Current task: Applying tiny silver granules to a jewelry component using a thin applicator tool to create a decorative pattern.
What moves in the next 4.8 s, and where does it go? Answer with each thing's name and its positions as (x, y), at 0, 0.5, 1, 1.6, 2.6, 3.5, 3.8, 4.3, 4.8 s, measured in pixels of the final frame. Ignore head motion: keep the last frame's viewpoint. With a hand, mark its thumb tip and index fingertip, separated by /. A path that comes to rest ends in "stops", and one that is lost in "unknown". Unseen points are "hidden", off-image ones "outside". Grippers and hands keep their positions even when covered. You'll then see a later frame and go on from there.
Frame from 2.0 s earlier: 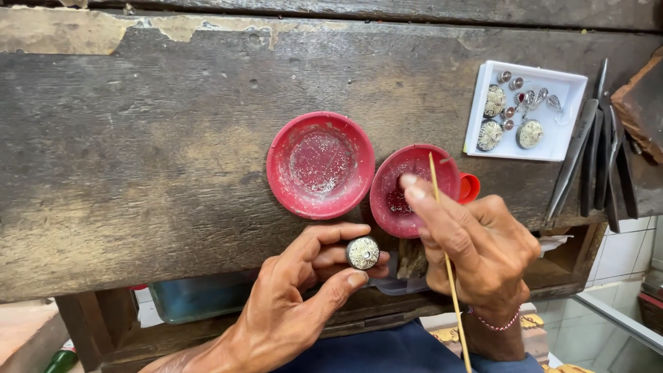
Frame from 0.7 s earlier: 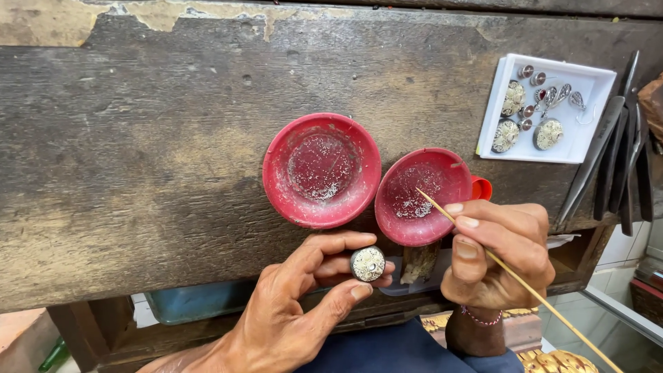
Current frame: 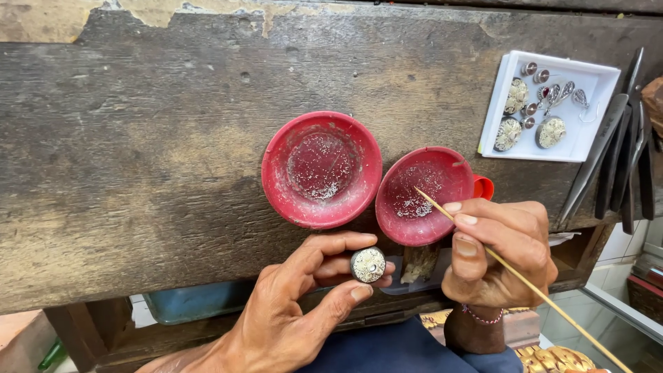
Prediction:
thin bamboo applicator stick: (523, 280) (524, 280) (537, 279) (539, 279) (554, 274) (542, 284) (537, 282) (535, 281) (537, 290)
right hand: (471, 232)/(471, 228) (467, 229)/(466, 225) (479, 229)/(482, 225) (482, 231)/(483, 225) (497, 230)/(493, 219) (478, 235)/(472, 230) (473, 234)/(468, 226) (467, 235)/(466, 227) (474, 243)/(470, 236)

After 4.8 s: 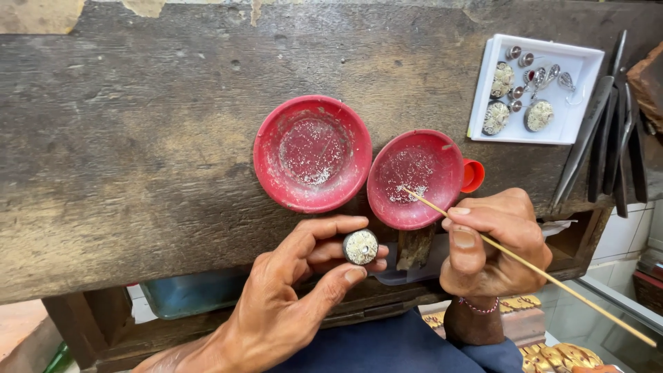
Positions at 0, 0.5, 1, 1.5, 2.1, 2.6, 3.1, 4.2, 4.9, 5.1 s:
thin bamboo applicator stick: (528, 265) (532, 288) (500, 303) (496, 301) (491, 298) (492, 299) (493, 305) (489, 302) stops
left hand: (360, 272)/(366, 224) (355, 277)/(357, 227) (353, 278)/(355, 230) (353, 279)/(352, 231) (354, 278)/(352, 230) (354, 277)/(353, 229) (356, 276)/(357, 227) stops
right hand: (466, 223)/(462, 217) (476, 264)/(465, 251) (444, 279)/(437, 259) (434, 276)/(428, 260) (428, 270)/(423, 258) (433, 275)/(426, 261) (434, 276)/(434, 263) (432, 272)/(429, 262) stops

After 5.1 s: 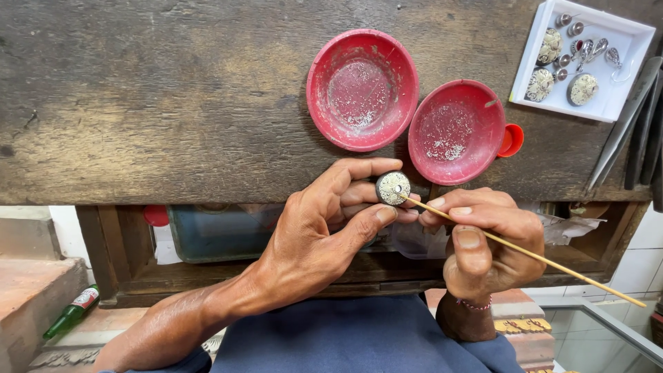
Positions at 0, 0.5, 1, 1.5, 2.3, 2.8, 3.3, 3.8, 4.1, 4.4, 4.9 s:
thin bamboo applicator stick: (523, 250) (527, 252) (524, 258) (530, 255) (522, 257) (515, 261) (524, 261) (524, 267) (523, 270) (527, 271) (571, 266)
left hand: (391, 212)/(398, 166) (392, 213)/(399, 167) (394, 215)/(396, 169) (395, 215)/(395, 172) (392, 214)/(393, 169) (393, 217)/(390, 173) (388, 210)/(387, 167) (388, 207)/(385, 166) (390, 208)/(384, 165) (388, 209)/(386, 166) (395, 210)/(385, 173)
right hand: (466, 220)/(464, 214) (472, 226)/(469, 216) (467, 228)/(463, 220) (471, 228)/(466, 219) (469, 229)/(466, 219) (460, 232)/(459, 223) (469, 230)/(466, 223) (466, 229)/(461, 221) (466, 232)/(464, 226) (467, 235)/(468, 230) (517, 235)/(508, 220)

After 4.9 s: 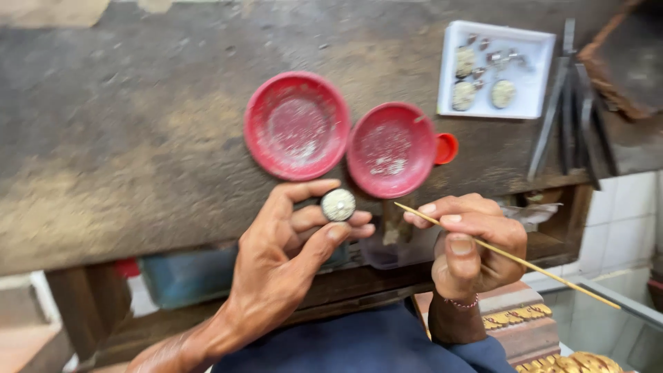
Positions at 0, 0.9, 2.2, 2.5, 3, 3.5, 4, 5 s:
thin bamboo applicator stick: (508, 255) (548, 204) (552, 220) (547, 221) (486, 267) (476, 261) stops
left hand: (345, 227)/(334, 194) (345, 231)/(336, 196) (348, 234)/(339, 199) (352, 231)/(341, 198) (357, 235)/(340, 202) stops
right hand: (458, 234)/(451, 221) (494, 168)/(488, 166) (499, 187)/(489, 182) (492, 190)/(485, 184) (439, 251)/(431, 240) (422, 241)/(420, 229) stops

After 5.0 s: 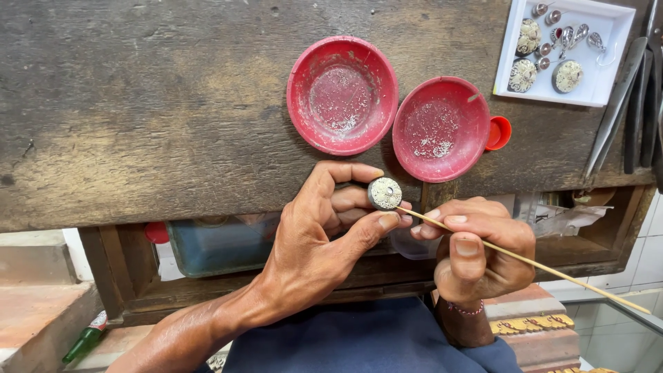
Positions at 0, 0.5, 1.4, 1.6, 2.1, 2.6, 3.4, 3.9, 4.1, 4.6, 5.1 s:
thin bamboo applicator stick: (523, 259) (523, 260) (519, 267) (522, 267) (520, 264) (519, 265) (521, 265) (508, 264) stops
right hand: (465, 229)/(459, 220) (465, 233)/(457, 222) (466, 236)/(468, 231) (469, 234)/(468, 230) (464, 230)/(462, 225) (467, 232)/(466, 225) (467, 231)/(464, 224) (457, 238)/(453, 226) (455, 237)/(448, 227) (452, 234)/(445, 226) (454, 235)/(450, 228)

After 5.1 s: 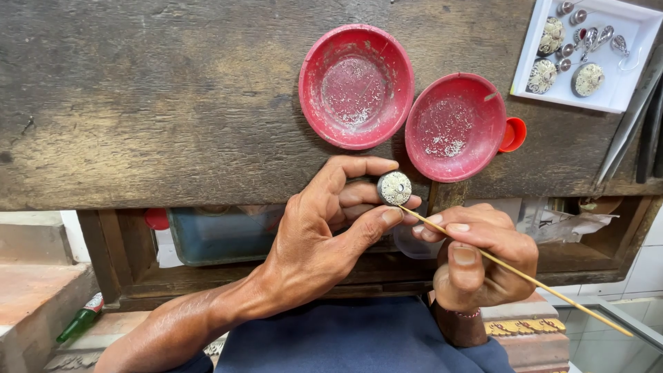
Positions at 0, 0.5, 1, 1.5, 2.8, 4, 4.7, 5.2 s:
thin bamboo applicator stick: (515, 270) (515, 270) (541, 272) (576, 222) (572, 210) (581, 227) (538, 270) (534, 267)
right hand: (463, 238)/(459, 230) (464, 237)/(459, 230) (487, 242)/(482, 231) (513, 181)/(505, 177) (518, 176)/(511, 177) (524, 194)/(518, 191) (477, 237)/(470, 224) (470, 234)/(464, 221)

